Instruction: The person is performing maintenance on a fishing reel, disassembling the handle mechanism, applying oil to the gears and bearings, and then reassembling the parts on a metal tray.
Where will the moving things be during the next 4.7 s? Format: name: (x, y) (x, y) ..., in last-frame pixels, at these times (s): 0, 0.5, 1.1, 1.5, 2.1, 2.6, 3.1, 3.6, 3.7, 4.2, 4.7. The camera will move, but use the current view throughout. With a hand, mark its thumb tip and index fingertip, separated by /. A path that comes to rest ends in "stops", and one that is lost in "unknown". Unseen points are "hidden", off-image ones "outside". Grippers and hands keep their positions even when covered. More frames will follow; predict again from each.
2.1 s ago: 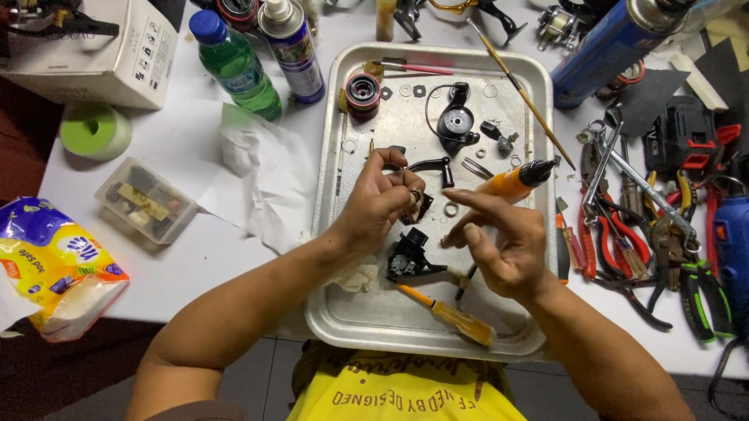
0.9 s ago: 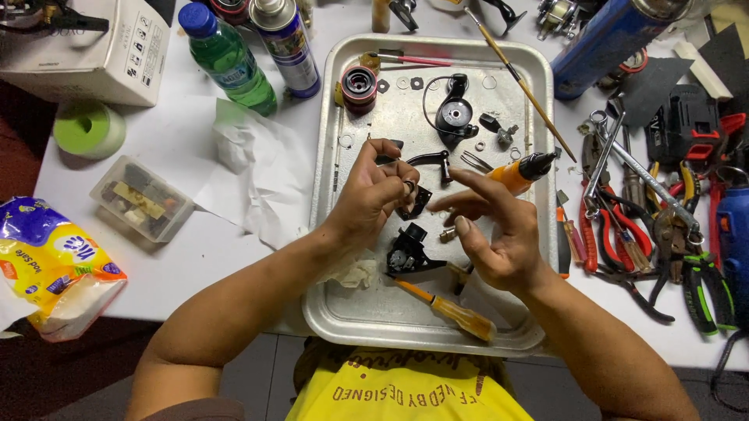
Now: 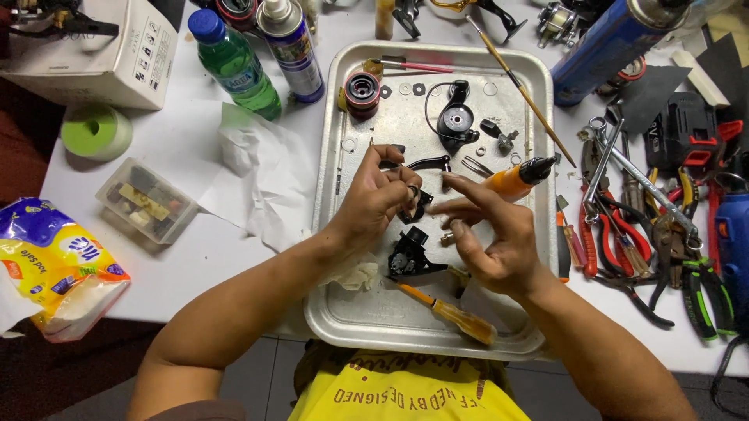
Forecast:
small metal ball bearing: (414, 192) (412, 188) (410, 186) (408, 184) (411, 190) (408, 186) (413, 195) (412, 190) (413, 195) (411, 193) (379, 154)
left hand: (408, 195)/(399, 155) (404, 189)/(394, 152) (402, 189)/(393, 152) (403, 188)/(391, 149) (403, 191)/(394, 153) (401, 188)/(391, 152) (406, 200)/(399, 162) (403, 193)/(395, 155) (408, 196)/(401, 160) (405, 195)/(397, 156) (373, 159)/(358, 119)
right hand: (453, 230)/(443, 176) (464, 230)/(443, 183) (456, 225)/(437, 176) (453, 223)/(445, 162) (452, 217)/(448, 155) (453, 224)/(433, 183) (436, 241)/(431, 165) (452, 225)/(444, 166) (436, 238)/(431, 164) (453, 223)/(450, 162) (479, 226)/(484, 174)

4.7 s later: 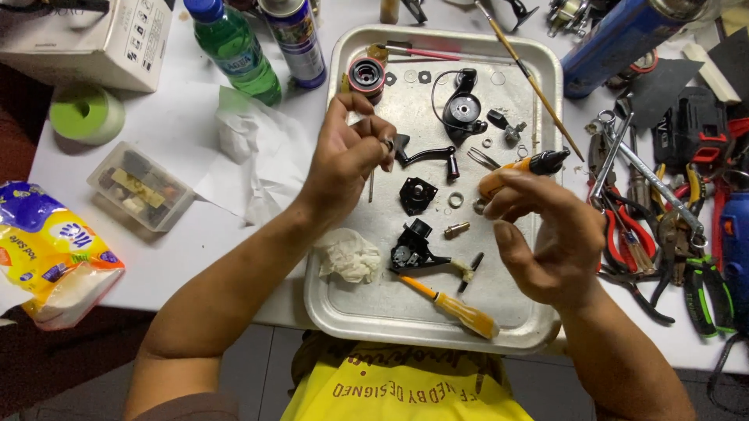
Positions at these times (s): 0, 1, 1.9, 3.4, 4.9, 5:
small metal ball bearing: (387, 145) (403, 161) (460, 144) (449, 149) stops
orange oil bottle with black nozzle: (521, 173) (521, 173) (545, 108) (534, 120) stops
left hand: (381, 150)/(366, 108) (398, 164)/(387, 130) (453, 142)/(442, 112) (444, 149)/(432, 120) stops
right hand: (492, 221)/(499, 167) (384, 277)/(386, 256) (526, 114)/(548, 85) (551, 109)/(545, 90) stops

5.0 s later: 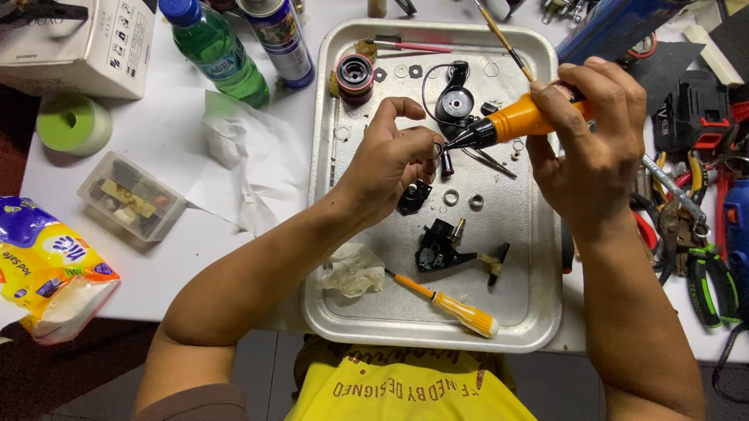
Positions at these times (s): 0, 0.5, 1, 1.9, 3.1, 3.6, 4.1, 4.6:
small metal ball bearing: (439, 151) (438, 148) (438, 148) (446, 158) (443, 159) (438, 155) (438, 160) (440, 173)
orange oil bottle with black nozzle: (527, 117) (523, 117) (522, 118) (524, 120) (557, 103) (493, 155) (497, 159) (497, 159)
left hand: (431, 151)/(420, 117) (432, 146)/(420, 115) (430, 151)/(419, 117) (437, 162)/(433, 125) (436, 161)/(428, 121) (435, 152)/(423, 118) (431, 161)/(424, 121) (434, 169)/(426, 134)
right hand: (540, 101)/(538, 86) (537, 104)/(531, 86) (536, 106)/(533, 86) (540, 110)/(533, 88) (532, 116)/(557, 90) (491, 178)/(495, 147) (579, 122)/(593, 102) (495, 245)/(475, 147)

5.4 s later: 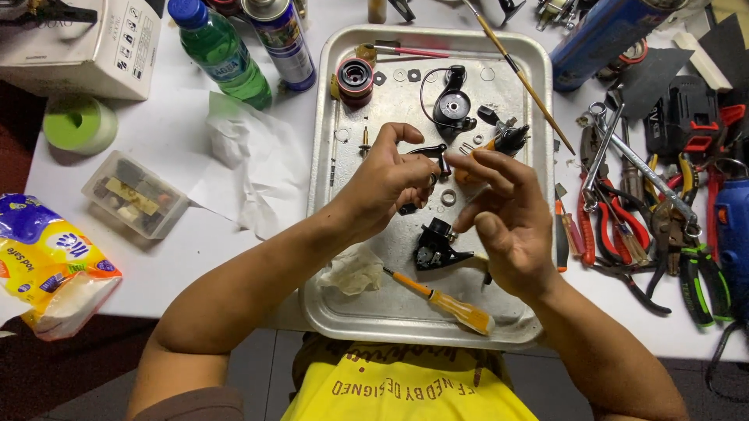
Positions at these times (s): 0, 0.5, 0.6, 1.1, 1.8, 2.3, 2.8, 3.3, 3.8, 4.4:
small metal ball bearing: (433, 179) (431, 178) (426, 174) (435, 178) (435, 184) (443, 189) (448, 200) (461, 198) (465, 206) (449, 199)
left hand: (432, 172)/(420, 142) (434, 173)/(419, 140) (423, 175)/(414, 137) (430, 178)/(420, 140) (433, 183)/(424, 145) (438, 193)/(440, 136) (439, 199)/(448, 149) (447, 200)/(464, 192) (453, 204)/(470, 217) (426, 185)/(437, 199)
right hand: (480, 218)/(478, 160) (464, 239)/(449, 160) (515, 203)/(474, 163) (470, 227)/(466, 149) (462, 215)/(456, 173) (456, 204)/(464, 179) (446, 203)/(450, 183) (458, 206)/(463, 187) (453, 214)/(460, 200) (506, 223)/(485, 176)

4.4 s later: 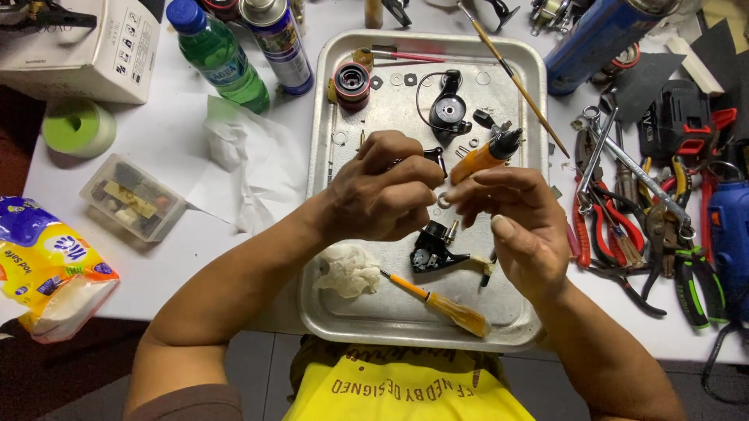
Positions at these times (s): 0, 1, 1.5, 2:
left hand: (421, 187)/(432, 201) (431, 202)/(435, 218) (432, 203)/(437, 216) (429, 201)/(423, 211)
right hand: (500, 225)/(480, 179) (515, 206)/(482, 172) (491, 225)/(463, 164) (520, 206)/(476, 171)

